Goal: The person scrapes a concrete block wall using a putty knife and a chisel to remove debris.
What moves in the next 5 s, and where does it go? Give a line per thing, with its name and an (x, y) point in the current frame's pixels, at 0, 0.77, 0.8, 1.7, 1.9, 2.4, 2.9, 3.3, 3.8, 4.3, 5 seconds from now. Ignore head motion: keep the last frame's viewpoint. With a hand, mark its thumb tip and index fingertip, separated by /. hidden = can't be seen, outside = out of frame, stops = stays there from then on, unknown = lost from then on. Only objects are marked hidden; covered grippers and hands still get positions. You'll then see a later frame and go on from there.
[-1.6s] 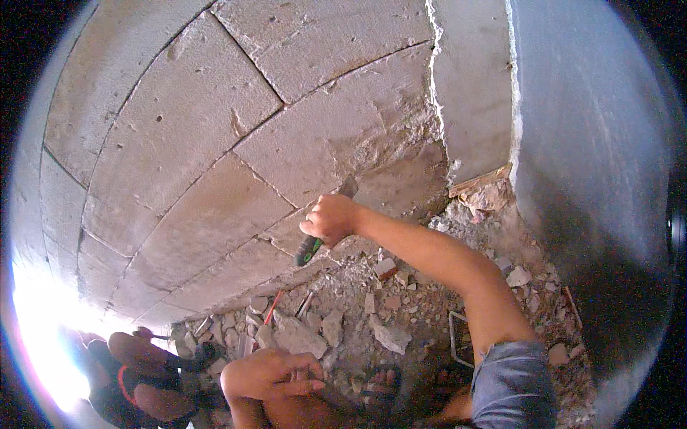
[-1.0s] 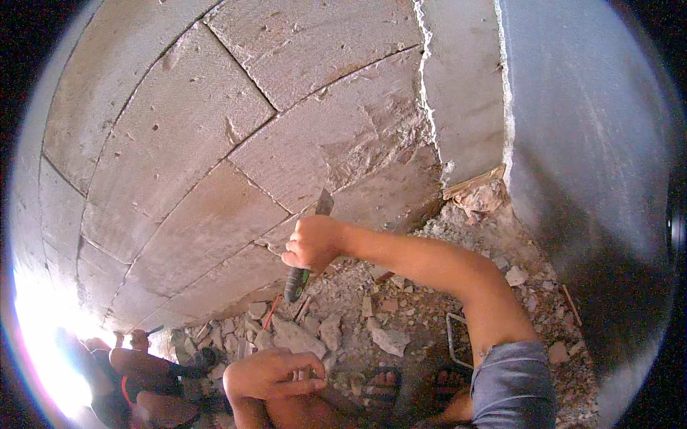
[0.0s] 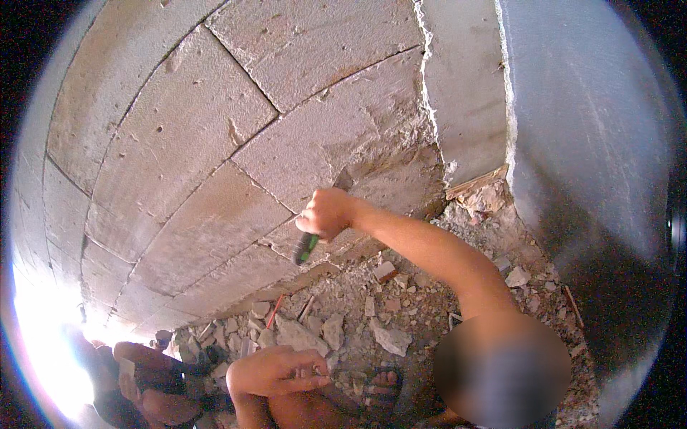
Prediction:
putty knife with green and black handle: (322, 218) (311, 237) (318, 224) (327, 218) (328, 224) (321, 230) (320, 234) (323, 238) (325, 240) (338, 204) (337, 229)
right hand: (312, 241)/(313, 232) (309, 245)/(305, 235) (312, 240)/(308, 229) (321, 228)/(321, 220) (321, 235)/(319, 227) (320, 240)/(315, 230) (319, 244)/(315, 235) (315, 251)/(315, 242) (327, 247)/(322, 236) (334, 222)/(332, 213) (336, 240)/(332, 230)

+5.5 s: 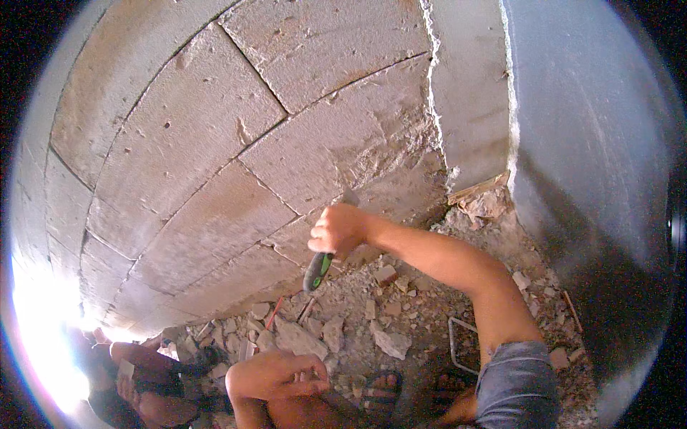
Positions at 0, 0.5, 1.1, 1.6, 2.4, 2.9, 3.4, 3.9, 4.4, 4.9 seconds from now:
putty knife with green and black handle: (330, 241) (326, 247) (346, 219) (361, 207) (317, 245) (320, 238) (330, 222) (340, 216) (342, 214) (348, 210)
right hand: (328, 253)/(326, 242) (326, 258)/(322, 248) (342, 231)/(340, 221) (358, 221)/(353, 207) (309, 272)/(302, 257) (303, 264)/(303, 248) (317, 240)/(319, 225) (324, 231)/(321, 224) (328, 227)/(326, 221) (330, 223)/(329, 220)

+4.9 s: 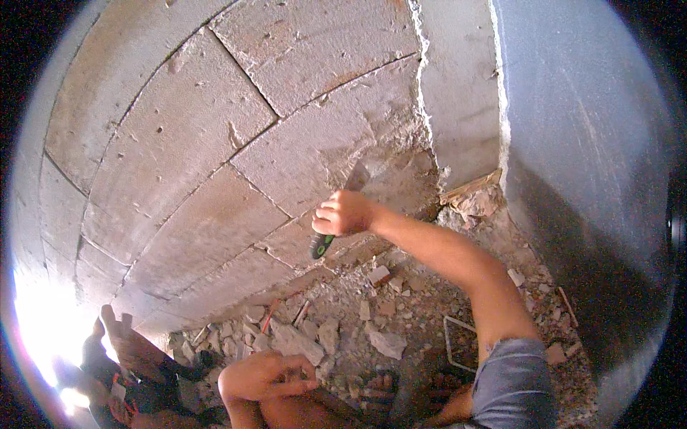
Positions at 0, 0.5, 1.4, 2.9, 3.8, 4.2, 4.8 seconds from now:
putty knife with green and black handle: (338, 211) (334, 218) (350, 213) (316, 228) (312, 212) (302, 224) (333, 194)
left hand: (309, 388)/(311, 379) (309, 389)/(308, 381) (310, 385)/(312, 374) (313, 373)/(314, 364) stops
right hand: (320, 225)/(320, 222) (319, 235)/(315, 231) (335, 225)/(330, 223) (311, 280)/(307, 240) (294, 228)/(293, 220) (290, 242)/(295, 234) (321, 199)/(328, 194)

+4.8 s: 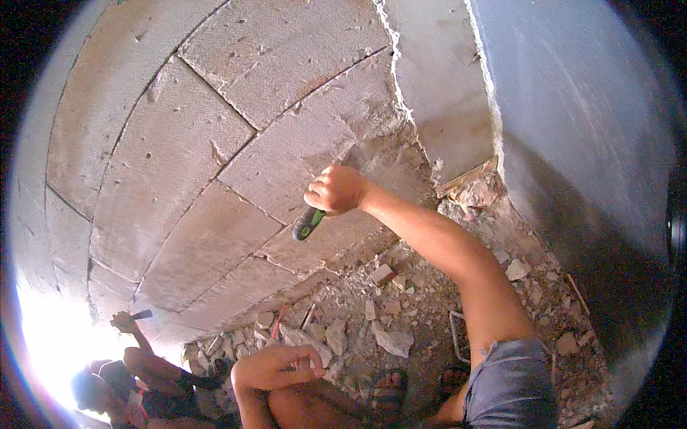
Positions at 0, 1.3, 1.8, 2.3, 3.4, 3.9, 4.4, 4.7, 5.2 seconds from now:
putty knife with green and black handle: (325, 196) (314, 205) (314, 213) (315, 205) (320, 161) (326, 89) (337, 95) (351, 83) (333, 91)
left hand: (313, 375)/(315, 367) (313, 376)/(315, 368) (313, 377)/(315, 369) (316, 380)/(317, 372) (314, 382)/(315, 373) (319, 388)/(320, 379) (326, 392)/(323, 382) stops
right hand: (314, 202)/(320, 197) (299, 225)/(303, 221) (301, 221)/(306, 214) (306, 219)/(310, 210) (298, 161)/(309, 156) (293, 95)/(306, 88) (310, 85)/(319, 96) (310, 67)/(327, 89) (315, 83)/(330, 105)

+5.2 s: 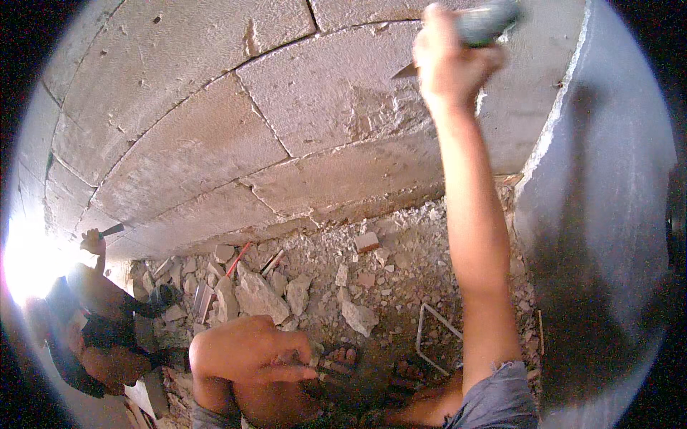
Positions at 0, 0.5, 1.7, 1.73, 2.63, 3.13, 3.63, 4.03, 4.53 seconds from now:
putty knife with green and black handle: (453, 43) (451, 70) (452, 66) (451, 69) (431, 95) (460, 69) (471, 60) (479, 65) (459, 61)
right hand: (437, 23)/(441, 53) (447, 40)/(449, 57) (433, 35)/(439, 55) (427, 39)/(433, 58) (407, 76)/(415, 89) (442, 37)/(445, 54) (455, 23)/(463, 47) (458, 31)/(468, 49) (430, 29)/(438, 51)

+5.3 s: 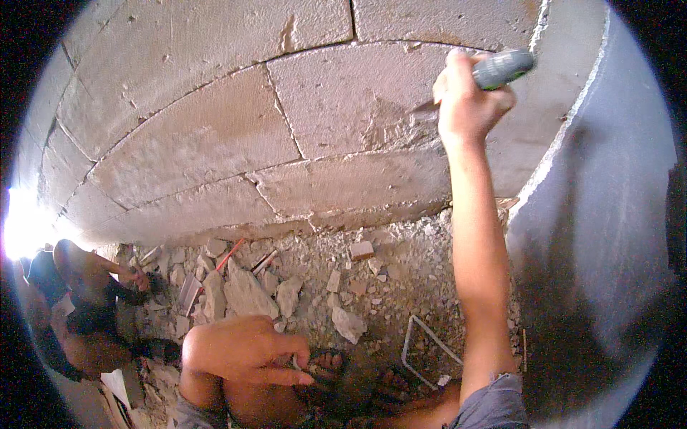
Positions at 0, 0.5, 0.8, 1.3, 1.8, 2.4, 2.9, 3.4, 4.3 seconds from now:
putty knife with green and black handle: (470, 84) (471, 80) (474, 88) (492, 83) (466, 92) (474, 93) (541, 88) (535, 57) (508, 58)
right hand: (451, 52)/(453, 69) (445, 50)/(450, 68) (456, 58)/(459, 72) (475, 46)/(480, 66) (447, 65)/(449, 83) (458, 63)/(463, 79) (575, 59)/(551, 53) (543, 12)/(548, 42) (501, 20)/(501, 46)

